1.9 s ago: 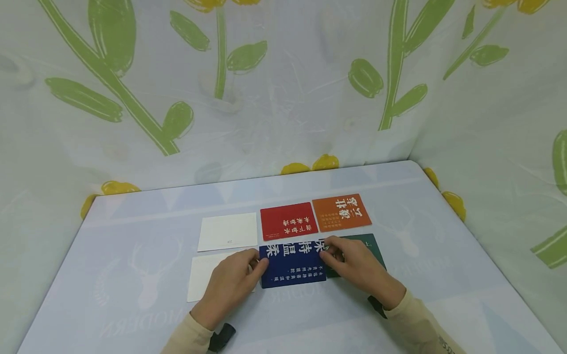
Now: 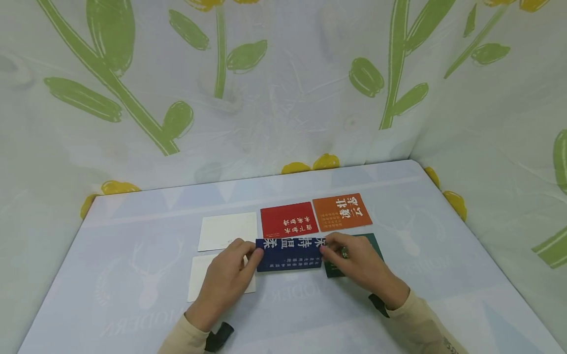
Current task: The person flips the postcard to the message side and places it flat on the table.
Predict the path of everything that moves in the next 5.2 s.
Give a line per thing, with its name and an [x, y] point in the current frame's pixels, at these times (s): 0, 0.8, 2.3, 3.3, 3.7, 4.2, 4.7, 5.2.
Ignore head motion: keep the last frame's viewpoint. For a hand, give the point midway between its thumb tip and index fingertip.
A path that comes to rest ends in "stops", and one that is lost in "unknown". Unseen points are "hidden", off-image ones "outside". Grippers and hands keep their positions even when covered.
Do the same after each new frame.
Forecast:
navy blue postcard with white back: [289, 254] [291, 241] [292, 251] [290, 260] stops
left hand: [259, 255] [258, 247] [261, 260] [262, 267] stops
right hand: [320, 253] [322, 244] [318, 257] [316, 267] stops

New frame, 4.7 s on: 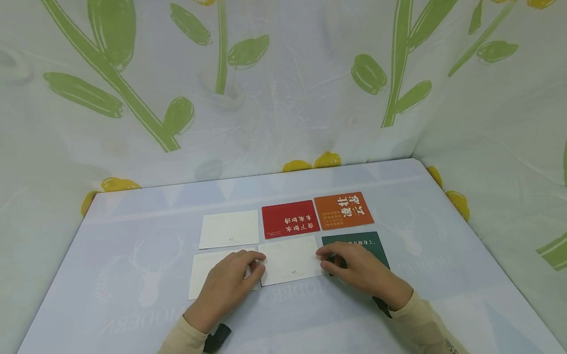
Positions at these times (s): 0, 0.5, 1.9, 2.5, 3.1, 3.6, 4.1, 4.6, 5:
left hand: [260, 265] [260, 266] [255, 261] [251, 253] [254, 238] [257, 228] [263, 223] [266, 219] [267, 220]
right hand: [318, 263] [318, 263] [323, 253] [330, 238] [323, 226] [312, 219] [305, 212] stops

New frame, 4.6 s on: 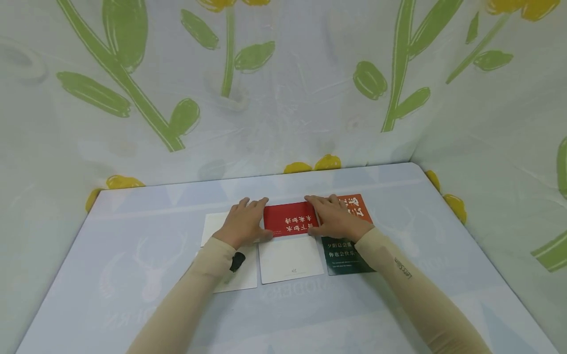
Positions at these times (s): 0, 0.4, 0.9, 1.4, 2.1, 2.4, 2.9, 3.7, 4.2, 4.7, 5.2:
right hand: [305, 216] [303, 215] [308, 210] [314, 208] [315, 222] [318, 222] [318, 223] [318, 218] [317, 221] [316, 221] [315, 217]

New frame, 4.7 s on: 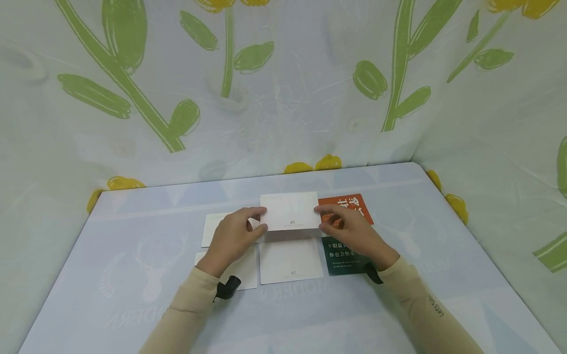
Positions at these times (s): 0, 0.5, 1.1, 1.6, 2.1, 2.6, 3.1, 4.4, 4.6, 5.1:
left hand: [264, 220] [264, 215] [266, 225] [268, 228] [268, 227] [265, 227] [275, 231] [316, 243] [318, 245] [323, 247]
right hand: [316, 221] [315, 216] [312, 224] [312, 228] [313, 228] [313, 223] [320, 220] [356, 224] [361, 228] [363, 242]

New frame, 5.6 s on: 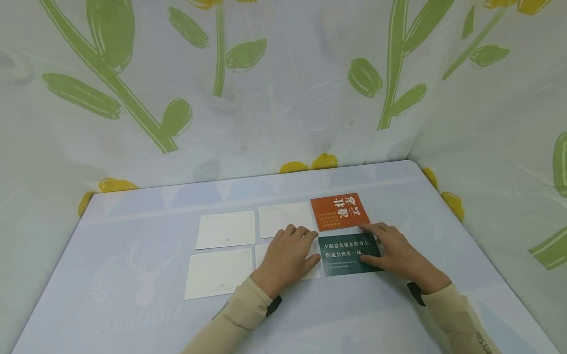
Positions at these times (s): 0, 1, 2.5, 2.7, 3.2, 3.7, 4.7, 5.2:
dark green postcard with white back: [350, 254] [358, 255] [357, 252] [358, 252] [357, 254] [354, 245] [350, 236] [350, 237]
left hand: [316, 245] [324, 241] [330, 243] [327, 246] [329, 255] [330, 248] [328, 245] [327, 244]
right hand: [359, 244] [363, 241] [386, 249] [386, 251] [388, 253] [389, 247] [388, 241] [387, 242]

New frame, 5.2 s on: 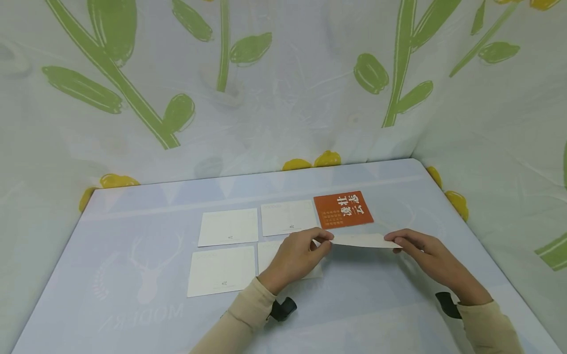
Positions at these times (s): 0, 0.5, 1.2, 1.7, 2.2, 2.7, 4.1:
dark green postcard with white back: [363, 240] [363, 242] [361, 243] [360, 245] [360, 249] [360, 251] [365, 254]
left hand: [331, 243] [330, 244] [332, 247] [332, 248] [331, 252] [331, 255] [337, 258]
right hand: [391, 241] [390, 243] [388, 244] [388, 245] [386, 247] [386, 249] [389, 252]

